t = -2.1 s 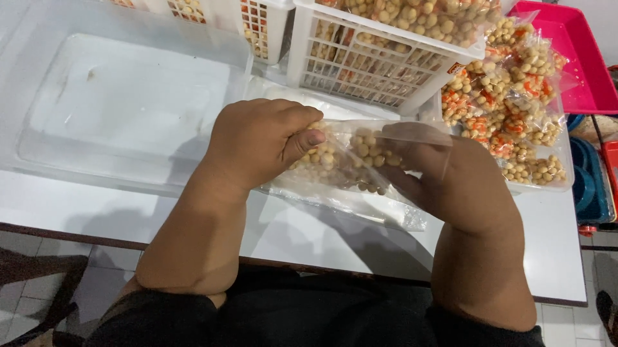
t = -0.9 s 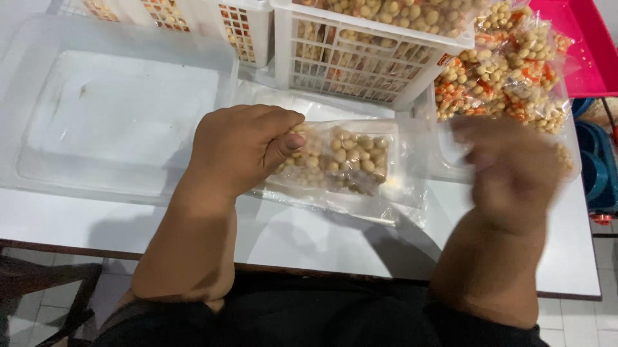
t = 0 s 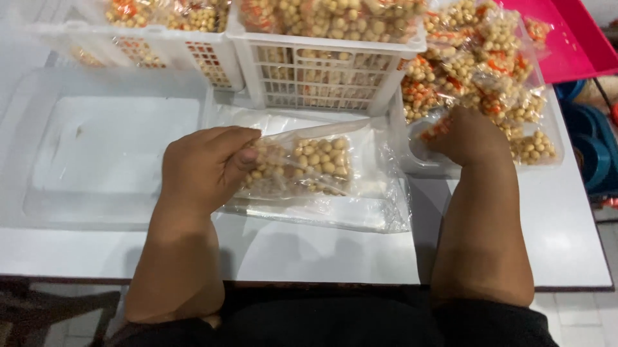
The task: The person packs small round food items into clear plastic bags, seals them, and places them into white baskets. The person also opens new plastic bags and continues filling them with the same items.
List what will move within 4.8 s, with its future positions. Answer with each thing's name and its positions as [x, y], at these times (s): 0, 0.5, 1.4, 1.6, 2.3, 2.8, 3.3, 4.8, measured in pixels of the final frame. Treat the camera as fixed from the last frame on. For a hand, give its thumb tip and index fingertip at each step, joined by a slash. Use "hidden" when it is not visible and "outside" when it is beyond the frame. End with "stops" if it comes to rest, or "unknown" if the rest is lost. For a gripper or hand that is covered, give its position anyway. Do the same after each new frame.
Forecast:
small packet of round snacks: [437, 128] [443, 105] hidden hidden hidden [317, 159] stops
small packet of round snacks: [474, 129] [474, 129] [474, 129] [474, 129] [474, 129] [478, 119] [456, 125] [439, 103]
left hand: [251, 151]/[257, 134] [237, 145]/[247, 130] [267, 170]/[270, 155] [272, 173]/[271, 154] [268, 173]/[269, 149] [255, 152]/[259, 135] [257, 154]/[261, 136] [258, 156]/[260, 141]
right hand: [421, 144]/[443, 135] [445, 117]/[439, 94] [356, 177]/[333, 169] [337, 178]/[322, 172] [344, 208]/[325, 188] [468, 127]/[477, 131] [433, 148]/[456, 140] [427, 117]/[446, 95]

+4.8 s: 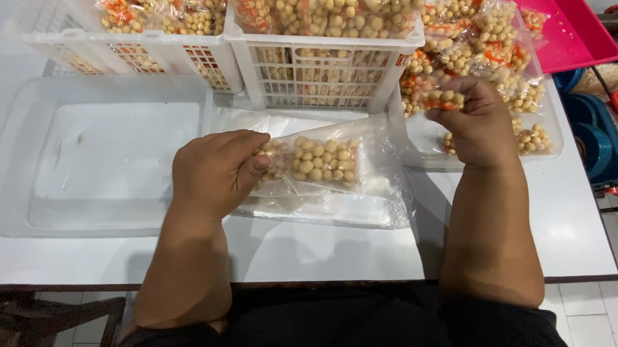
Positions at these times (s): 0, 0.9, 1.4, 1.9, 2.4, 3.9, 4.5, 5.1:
large clear bag of snack packets: [311, 162] [310, 162] [309, 163] [311, 163] [306, 163] [293, 173] [290, 165] [309, 156]
small packet of round snacks: [326, 160] [326, 160] [326, 161] [325, 162] [308, 161] hidden hidden hidden
small packet of round snacks: [442, 98] [419, 140] stops
small packet of round snacks: [451, 143] [452, 122] [452, 110] [419, 158] [364, 157] [275, 177] [281, 163] hidden
left hand: [264, 157]/[265, 142] [264, 156]/[267, 139] [264, 156]/[265, 145] [265, 158]/[267, 142] [267, 160]/[267, 147] [312, 202]/[297, 131] [309, 207]/[295, 125] [291, 173]/[277, 130]
right hand: [430, 113]/[448, 90] [441, 147]/[458, 130] [457, 99]/[452, 93] [427, 150]/[422, 135] [392, 155]/[384, 124] [291, 157]/[287, 166] [304, 179]/[330, 190] [351, 192]/[374, 92]

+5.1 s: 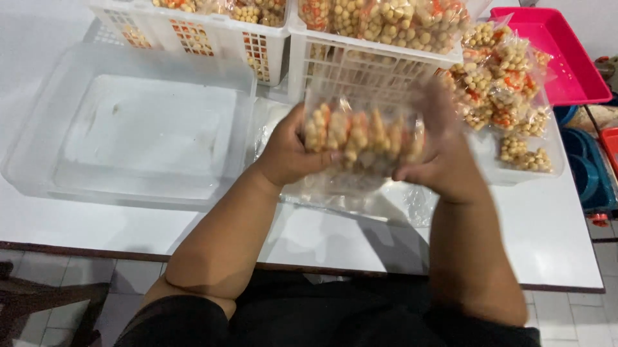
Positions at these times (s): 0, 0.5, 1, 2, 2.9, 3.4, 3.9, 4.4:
large clear bag of snack packets: [362, 140] [386, 136] [396, 130] [378, 140] [378, 144] [386, 150] [408, 149] [394, 138]
left hand: [342, 154]/[332, 114] [358, 147]/[322, 99] [354, 192]/[357, 111] [359, 160]/[341, 111] [370, 181]/[359, 123] [358, 164]/[359, 123] [404, 225]/[377, 134] [396, 202]/[378, 133]
right hand: [397, 176]/[433, 87] [403, 152]/[434, 127] [420, 116]/[377, 111] [419, 152]/[385, 119] [403, 146]/[369, 132] [411, 136]/[380, 128] [453, 122]/[416, 106] [426, 138]/[429, 140]

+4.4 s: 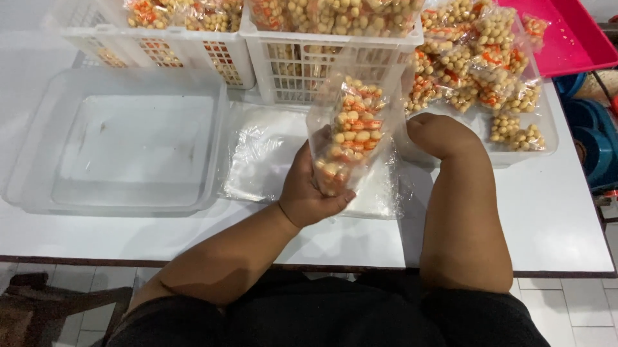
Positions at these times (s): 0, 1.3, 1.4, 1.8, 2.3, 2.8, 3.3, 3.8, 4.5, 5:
large clear bag of snack packets: [351, 133] [328, 126] [329, 125] [328, 123] [335, 132] [324, 138] [300, 134] [303, 134] [331, 120] [334, 122]
small packet of round snacks: hidden [450, 92] [446, 90] [455, 94] [439, 101] [334, 100] [298, 125] [290, 129] [315, 111] [317, 114]
left hand: [359, 198]/[334, 130] [322, 158]/[291, 119] [318, 160]/[288, 117] [319, 157]/[292, 113] [328, 167]/[302, 124] [328, 170]/[305, 125] [320, 159]/[297, 123] [317, 160]/[297, 122] [325, 162]/[296, 118] [325, 164]/[296, 119]
right hand: [403, 128]/[411, 129] [468, 88]/[457, 76] [453, 89]/[462, 72] [472, 80]/[474, 73] [440, 103]/[449, 82] [379, 99]/[357, 73] [325, 130]/[320, 124] [313, 127]/[334, 140] [466, 144]/[477, 97] [481, 160]/[493, 141]

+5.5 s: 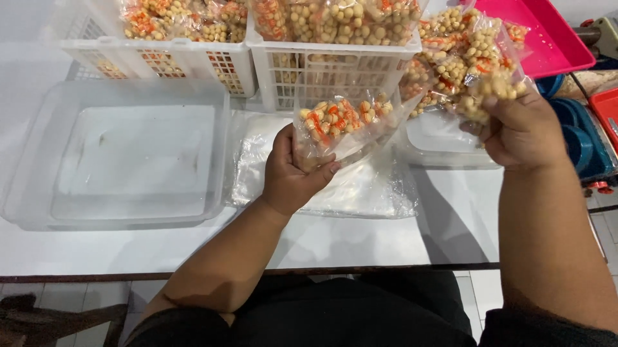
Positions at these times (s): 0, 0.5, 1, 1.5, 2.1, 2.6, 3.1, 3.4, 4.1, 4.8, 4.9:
large clear bag of snack packets: [343, 125] [344, 128] [344, 128] [328, 131] [370, 153] [294, 146] [138, 82] [159, 72] [164, 65] [177, 69] [182, 71]
small packet of round snacks: [328, 119] [331, 118] [336, 121] [330, 120] [343, 143] [253, 124] hidden hidden hidden hidden hidden
small packet of round snacks: [492, 94] [522, 63] [383, 104] [355, 115] [397, 153] [329, 132] hidden hidden hidden hidden hidden
left hand: [335, 166]/[308, 126] [337, 167]/[311, 128] [338, 167]/[312, 129] [335, 167]/[311, 126] [331, 181]/[311, 133] [269, 166]/[230, 111] [61, 57]/[11, 14] [98, 49]/[77, 21] [170, 104]/[124, 72] [170, 93]/[135, 69] [170, 91]/[133, 65]
right hand: [486, 106]/[481, 91] [521, 52]/[524, 56] [398, 103]/[383, 91] [365, 175]/[351, 126] [383, 187]/[407, 128] [326, 163]/[360, 118] [171, 137]/[189, 88] [175, 124]/[186, 97] [186, 104]/[196, 87] [247, 128]/[250, 102] [275, 159]/[274, 137]

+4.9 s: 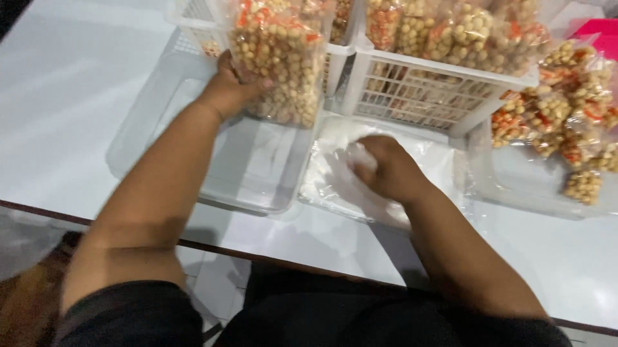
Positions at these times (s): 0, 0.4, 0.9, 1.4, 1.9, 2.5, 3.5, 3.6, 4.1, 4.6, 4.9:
empty clear plastic bag: hidden hidden [425, 194] [425, 194] [411, 184] [443, 191] outside outside [526, 210] [494, 196] [488, 189]
left hand: [271, 82]/[237, 50] [245, 59]/[198, 42] [403, 206]/[396, 165] [451, 240]/[450, 189] [439, 247]/[447, 197] [438, 246]/[445, 194] [444, 249]/[449, 185] [448, 228]/[452, 173] [454, 237]/[451, 150] [442, 189]/[453, 163] [449, 194]/[453, 158]
right hand: [353, 164]/[355, 142] [474, 212]/[476, 224] [466, 216]/[466, 203] [478, 218]/[468, 202] [470, 208]/[467, 202] [495, 198]/[487, 204] outside outside [515, 198]/[507, 205] [473, 186]/[477, 196] [472, 173]/[490, 181]

